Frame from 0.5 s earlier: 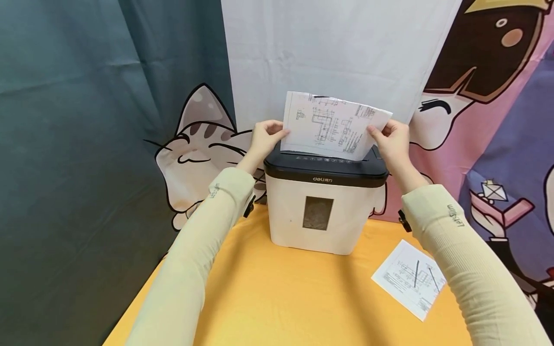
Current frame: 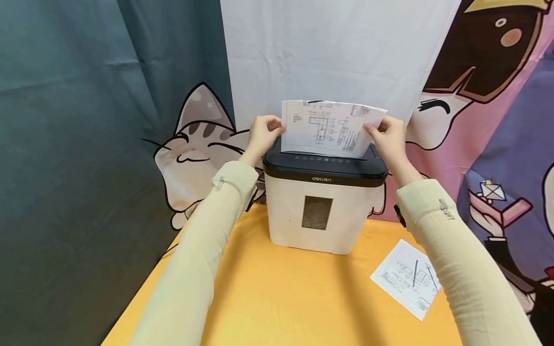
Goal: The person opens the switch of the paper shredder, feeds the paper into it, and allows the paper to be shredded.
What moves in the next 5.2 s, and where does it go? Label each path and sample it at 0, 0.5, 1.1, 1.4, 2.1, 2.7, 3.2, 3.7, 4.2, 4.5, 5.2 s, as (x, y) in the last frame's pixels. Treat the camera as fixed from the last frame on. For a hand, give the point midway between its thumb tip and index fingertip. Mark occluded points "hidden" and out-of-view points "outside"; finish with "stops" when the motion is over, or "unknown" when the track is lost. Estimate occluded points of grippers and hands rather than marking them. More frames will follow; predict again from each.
printed paper sheet: (331, 128) (325, 129) (325, 132) (317, 136) (323, 135) (332, 134) (326, 137) (324, 141) (324, 145) (322, 149) (323, 155)
left hand: (284, 126) (279, 128) (280, 126) (279, 127) (281, 128) (287, 128) (282, 138) (287, 134) (285, 138) (287, 138) (290, 147)
right hand: (366, 123) (364, 138) (365, 143) (360, 153) (361, 137) (369, 139) (363, 148) (363, 158) (363, 141) (362, 145) (362, 153)

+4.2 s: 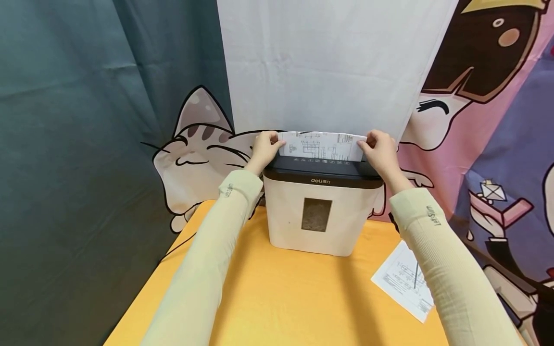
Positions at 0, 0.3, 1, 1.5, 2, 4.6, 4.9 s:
left hand: (283, 140) (285, 140) (289, 149) (288, 156) (295, 193) (370, 277) (355, 264)
right hand: (361, 142) (360, 146) (360, 155) (372, 169) (390, 188) unknown

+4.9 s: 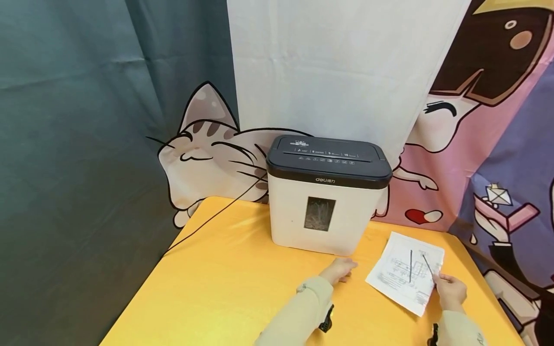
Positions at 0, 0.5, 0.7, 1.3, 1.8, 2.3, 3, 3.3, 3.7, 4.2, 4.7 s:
printed paper sheet with blue lines: (407, 272) (397, 284) (389, 288) (362, 291) (341, 269) (333, 243) (333, 229) (332, 225) (331, 204) (336, 165) (339, 134)
left hand: (357, 264) (351, 254) (352, 254) (340, 269) (320, 254) (304, 232) (296, 227) (290, 219) (286, 204) (288, 160) (293, 130)
right hand: (435, 278) (418, 269) (403, 268) (367, 264) (363, 264) (374, 253) (373, 239) (373, 233) (377, 213) (381, 178) (379, 142)

